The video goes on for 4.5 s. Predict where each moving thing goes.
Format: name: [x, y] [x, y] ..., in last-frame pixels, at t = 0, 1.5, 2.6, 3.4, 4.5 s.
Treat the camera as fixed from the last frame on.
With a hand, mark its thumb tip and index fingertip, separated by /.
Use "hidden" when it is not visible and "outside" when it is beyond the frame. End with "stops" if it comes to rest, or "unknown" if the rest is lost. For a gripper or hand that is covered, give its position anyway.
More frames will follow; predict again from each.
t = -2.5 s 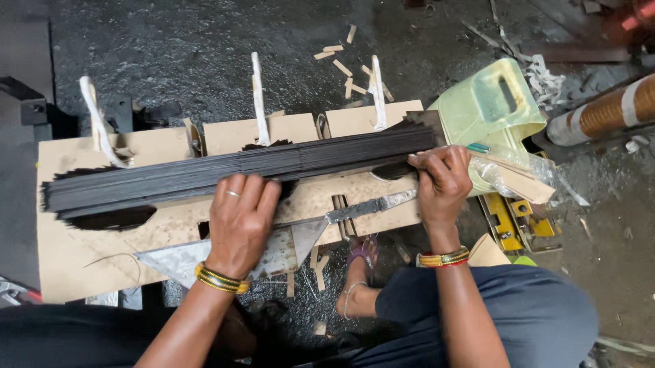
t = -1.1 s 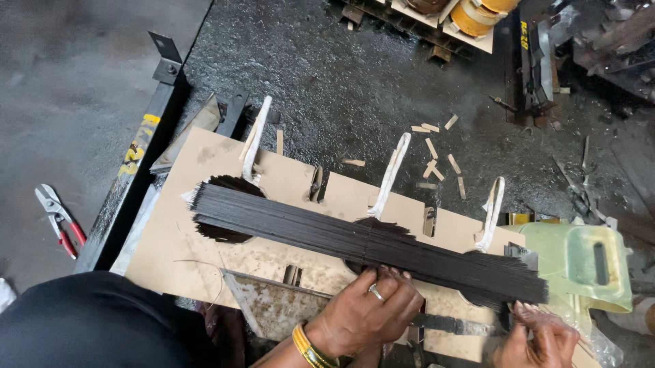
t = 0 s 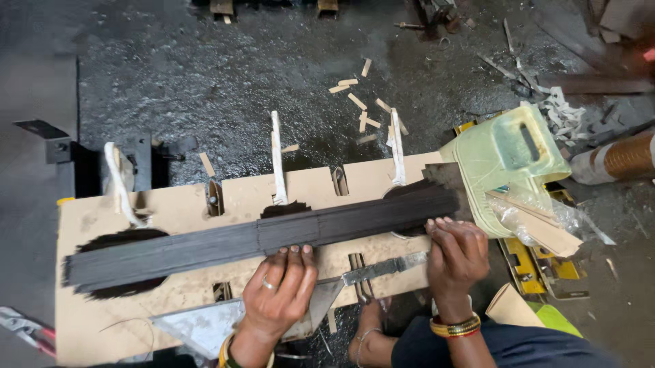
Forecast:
thin mitred steel lamination sheet: hidden [315, 301] [317, 290] [445, 203] [393, 221]
thin mitred steel lamination sheet: [227, 322] [244, 325] [247, 301] [226, 325] [226, 325]
left hand: [303, 256]/[305, 248] [245, 337]/[240, 286] [253, 335]/[239, 277] [321, 280]/[324, 236] [319, 276]/[330, 245]
right hand: [430, 224]/[432, 229] [330, 312]/[322, 283] [330, 294]/[319, 270] [466, 220]/[469, 192] [455, 230]/[442, 206]

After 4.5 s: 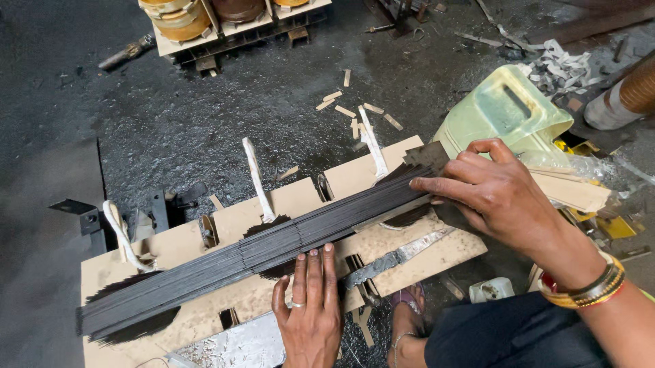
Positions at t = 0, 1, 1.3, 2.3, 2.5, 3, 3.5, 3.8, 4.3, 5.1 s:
knife with tape-wrapped handle: [394, 258] [394, 258] [394, 258] [394, 258] [394, 258] [394, 258] [394, 258] [394, 258] [377, 261] [372, 247]
thin mitred steel lamination sheet: [377, 210] [344, 227] [346, 229] [348, 230] [346, 229] hidden hidden hidden hidden hidden
thin mitred steel lamination sheet: [246, 346] [246, 346] [246, 346] [246, 346] [246, 346] [273, 331] [262, 336] [255, 336] [220, 334] [179, 301]
left hand: [324, 284]/[325, 249] [306, 263]/[303, 243] [307, 262]/[307, 243] [319, 263]/[317, 243] [304, 279]/[311, 248] outside/[266, 301] outside/[260, 305] [266, 366]/[252, 301] [224, 350]/[228, 299] [172, 317]/[164, 283]
right hand: [438, 202]/[415, 181] [388, 220]/[370, 209] [391, 219]/[387, 214] [400, 226]/[377, 221] [397, 224]/[379, 218] [342, 322]/[314, 291] [336, 310]/[300, 286] [327, 307]/[297, 292] [386, 266]/[375, 246] [361, 260]/[358, 243]

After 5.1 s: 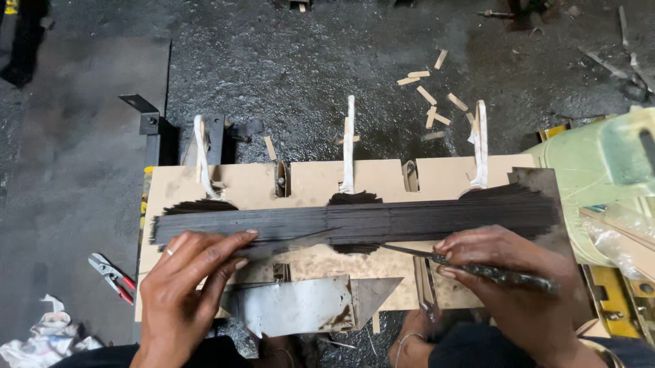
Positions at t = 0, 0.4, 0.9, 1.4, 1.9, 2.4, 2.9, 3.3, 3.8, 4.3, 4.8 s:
knife with tape-wrapped handle: [471, 268] [442, 266] [416, 310] [480, 269] [430, 255] [431, 244] [409, 252] [417, 310] [257, 280] [268, 275] [253, 242]
thin mitred steel lamination sheet: [251, 246] [248, 245] [248, 252] [250, 245] [246, 246] [246, 245] [256, 243] [244, 245] [219, 248] [235, 243] [222, 243]
left hand: [242, 260]/[247, 226] [253, 256]/[262, 223] [277, 260]/[308, 227] [297, 248]/[320, 215] [283, 244]/[293, 221] [214, 241]/[220, 233] [177, 245]/[184, 235] [179, 245]/[169, 237] [158, 256]/[160, 240] [168, 246]/[151, 239] [168, 250]/[151, 243]
right hand: [447, 273]/[452, 256] [421, 274]/[414, 261] [404, 320]/[399, 291] [469, 249]/[468, 228] [426, 235]/[412, 214] [431, 231]/[412, 214] [418, 249]/[380, 223] [374, 306]/[366, 278] [256, 293]/[242, 269] [272, 269]/[261, 263] [253, 246]/[249, 237]

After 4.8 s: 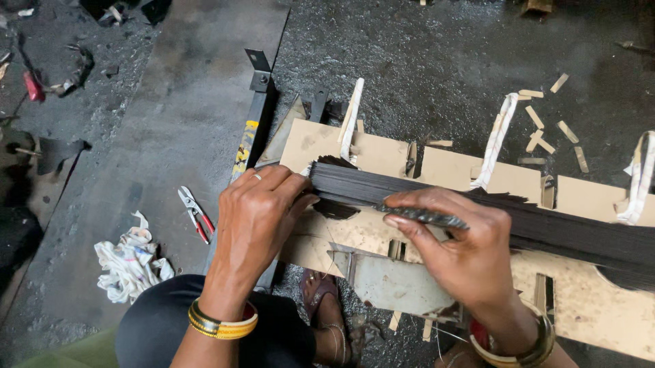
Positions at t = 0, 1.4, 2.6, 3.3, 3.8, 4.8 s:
knife with tape-wrapped handle: [409, 214] [370, 263] [390, 249] [391, 247] [509, 330] [496, 296]
thin mitred steel lamination sheet: [368, 208] [382, 212] [382, 215] [382, 215] [382, 214] [389, 218]
left hand: [313, 200]/[304, 188] [299, 202]/[307, 188] [295, 203]/[306, 193] [301, 201]/[302, 192] [289, 191]/[287, 171] [307, 191]/[290, 199]
right hand: [397, 218]/[396, 208] [363, 263]/[360, 247] [387, 249]/[386, 237] [390, 248]/[387, 236] [481, 337]/[461, 310] [519, 251]/[512, 239]

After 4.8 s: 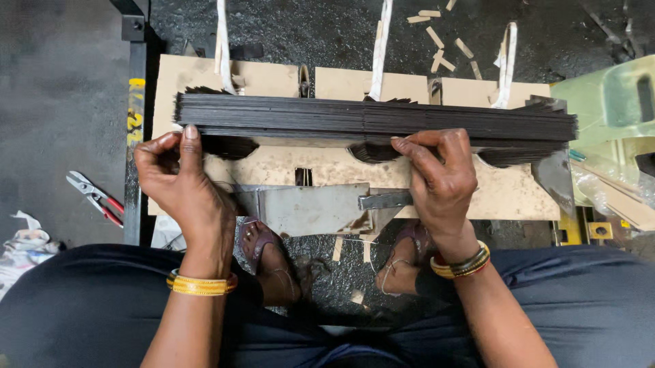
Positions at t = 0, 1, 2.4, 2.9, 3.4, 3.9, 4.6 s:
knife with tape-wrapped handle: [401, 199] [401, 199] [401, 199] [401, 199] [401, 199] [404, 193] [297, 128]
thin mitred steel lamination sheet: [281, 140] [283, 142] [299, 137] [298, 140] [285, 139] [284, 140] [260, 138]
left hand: [193, 130]/[174, 143] [204, 131]/[178, 137] [230, 123]/[196, 132] [222, 133]/[198, 140] [206, 139]/[188, 138] [203, 141]/[189, 141] [208, 147]/[192, 143]
right hand: [407, 149]/[397, 137] [413, 146]/[409, 153] [429, 150]/[415, 140] [423, 151]/[416, 151] [405, 175]/[397, 155] [414, 200]/[401, 180] [279, 140]/[283, 129]

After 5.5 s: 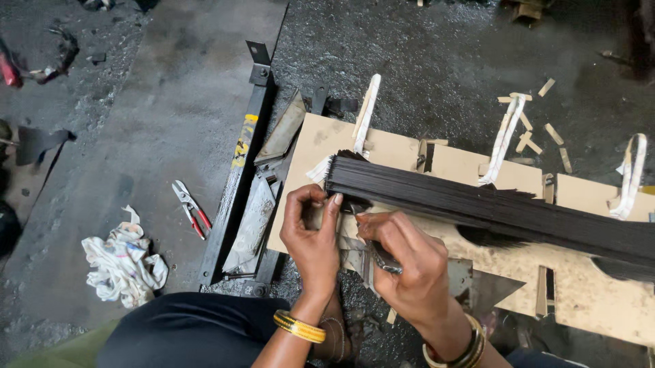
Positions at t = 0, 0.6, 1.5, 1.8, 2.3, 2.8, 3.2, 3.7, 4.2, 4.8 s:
knife with tape-wrapped handle: [374, 245] [410, 217] [481, 274] stops
thin mitred steel lamination sheet: [394, 209] [379, 207] [388, 199] stops
right hand: [377, 249]/[371, 231] [383, 209]/[387, 205] [397, 209]/[394, 191] [397, 207]/[391, 200] [397, 206]/[386, 199] [396, 208]/[385, 203] [392, 201]/[386, 194] [392, 202]/[385, 197] [393, 206]/[386, 199] [389, 202]/[380, 201]

